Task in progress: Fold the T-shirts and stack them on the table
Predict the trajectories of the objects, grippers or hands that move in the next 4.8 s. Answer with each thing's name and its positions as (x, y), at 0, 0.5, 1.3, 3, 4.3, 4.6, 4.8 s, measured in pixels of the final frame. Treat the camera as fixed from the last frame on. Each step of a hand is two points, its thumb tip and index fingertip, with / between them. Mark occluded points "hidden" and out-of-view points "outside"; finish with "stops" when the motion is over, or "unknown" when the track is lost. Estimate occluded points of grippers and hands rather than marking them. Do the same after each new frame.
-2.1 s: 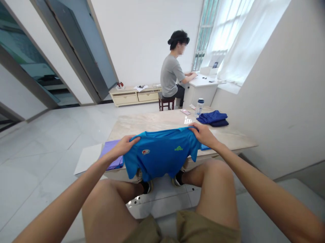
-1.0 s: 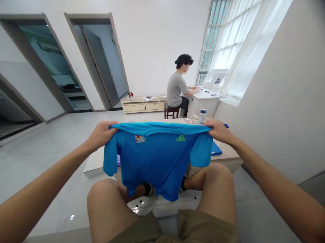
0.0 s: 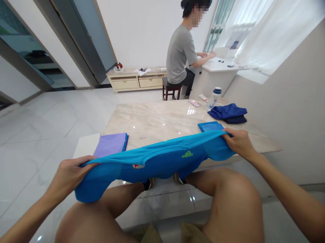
turquoise T-shirt with white print: (160, 161) (163, 138) (162, 143) (162, 148) (164, 147) stops
left hand: (98, 163)/(99, 166) (120, 107)/(117, 104) (137, 155)/(134, 156) (138, 158)/(133, 161) (138, 159)/(136, 161) (133, 147)/(132, 149) (127, 130)/(128, 130)
right hand: (221, 134)/(220, 139) (189, 96)/(189, 91) (188, 152)/(196, 154) unknown

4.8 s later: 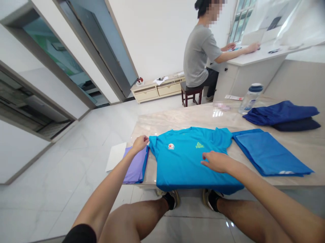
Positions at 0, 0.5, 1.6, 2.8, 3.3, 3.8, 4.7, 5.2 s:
turquoise T-shirt with white print: (190, 160) (187, 160) (188, 155) (193, 158) (182, 158) (182, 162) (188, 160) (188, 161)
left hand: (148, 140)/(148, 141) (149, 139)/(149, 139) (150, 132)/(147, 136) (178, 150)/(175, 142) (168, 156)/(163, 148) (166, 155)/(164, 147) (168, 155)/(166, 147) (170, 159)/(168, 151)
right hand: (202, 162)/(204, 161) (193, 165)/(191, 163) (188, 177)/(188, 172) (198, 170)/(198, 166) (202, 171)/(204, 168) (227, 142)/(229, 145) (224, 137)/(227, 140) (222, 133)/(226, 135)

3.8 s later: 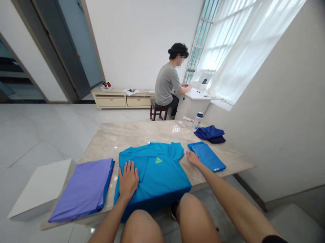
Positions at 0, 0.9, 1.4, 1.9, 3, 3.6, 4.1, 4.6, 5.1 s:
left hand: (136, 168)/(135, 159) (139, 168)/(136, 159) (141, 172)/(139, 163) (140, 172)/(138, 164) (148, 176)/(151, 169) (148, 176)/(151, 169) (146, 174)/(145, 164) (134, 153)/(133, 145) (134, 157)/(131, 155)
right hand: (188, 151)/(189, 154) (185, 147)/(187, 150) (185, 144)/(187, 146) (157, 156)/(157, 156) (157, 164)/(162, 159) (154, 161)/(156, 163) (159, 167)/(158, 158) (166, 152)/(165, 144) (166, 150)/(165, 147)

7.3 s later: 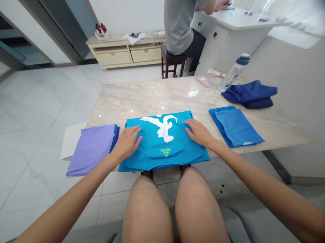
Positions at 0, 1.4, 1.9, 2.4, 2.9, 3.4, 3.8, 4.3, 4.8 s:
turquoise T-shirt with white print: (162, 140) (158, 140) (158, 144) (149, 150) (148, 149) (147, 146) (148, 146) (149, 147) (153, 148)
left hand: (142, 137)/(143, 130) (197, 144)/(194, 144) (186, 144)/(183, 147) (138, 160)/(133, 161) (129, 159)/(129, 155) (128, 143)/(129, 139) (134, 139)/(133, 139) (134, 153)/(130, 156) (137, 154)/(134, 153)
right hand: (186, 128)/(182, 123) (195, 127)/(195, 133) (183, 112)/(183, 115) (145, 119)/(145, 126) (133, 123)/(134, 129) (162, 132)/(165, 135) (161, 131)/(164, 125) (149, 121)/(152, 119) (155, 123)/(159, 120)

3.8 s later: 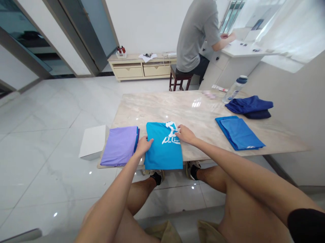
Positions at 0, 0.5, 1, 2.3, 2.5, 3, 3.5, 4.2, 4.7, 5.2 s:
left hand: (153, 139)/(151, 139) (153, 150)/(149, 153) (156, 151)/(153, 151) (153, 155)/(152, 154) (153, 154)/(151, 156) (150, 147)/(148, 156) (151, 147)/(146, 151) (149, 144)/(147, 140) (157, 141)/(154, 149) (155, 131)/(153, 135)
right hand: (175, 133)/(177, 129) (165, 125)/(166, 123) (169, 127)/(172, 125) (162, 124)/(164, 122) (171, 128)/(174, 126) (177, 128)/(179, 128) (167, 133)/(167, 133) (167, 127)/(168, 126) (175, 143)/(181, 147) (182, 127)/(182, 130)

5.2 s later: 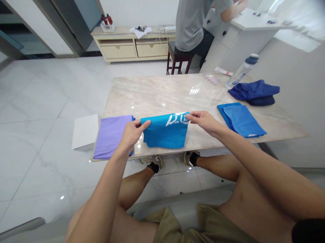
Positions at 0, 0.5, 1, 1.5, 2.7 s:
turquoise T-shirt with white print: (165, 130) (172, 125) (178, 116) (178, 136) (176, 141)
left hand: (152, 121)/(150, 126) (156, 111)/(149, 110) (159, 108)/(146, 115) (155, 130)/(153, 130) (156, 135)/(150, 139)
right hand: (183, 116)/(182, 120) (194, 105)/(194, 102) (204, 98)/(210, 101) (199, 125)/(199, 124) (184, 136)/(190, 135)

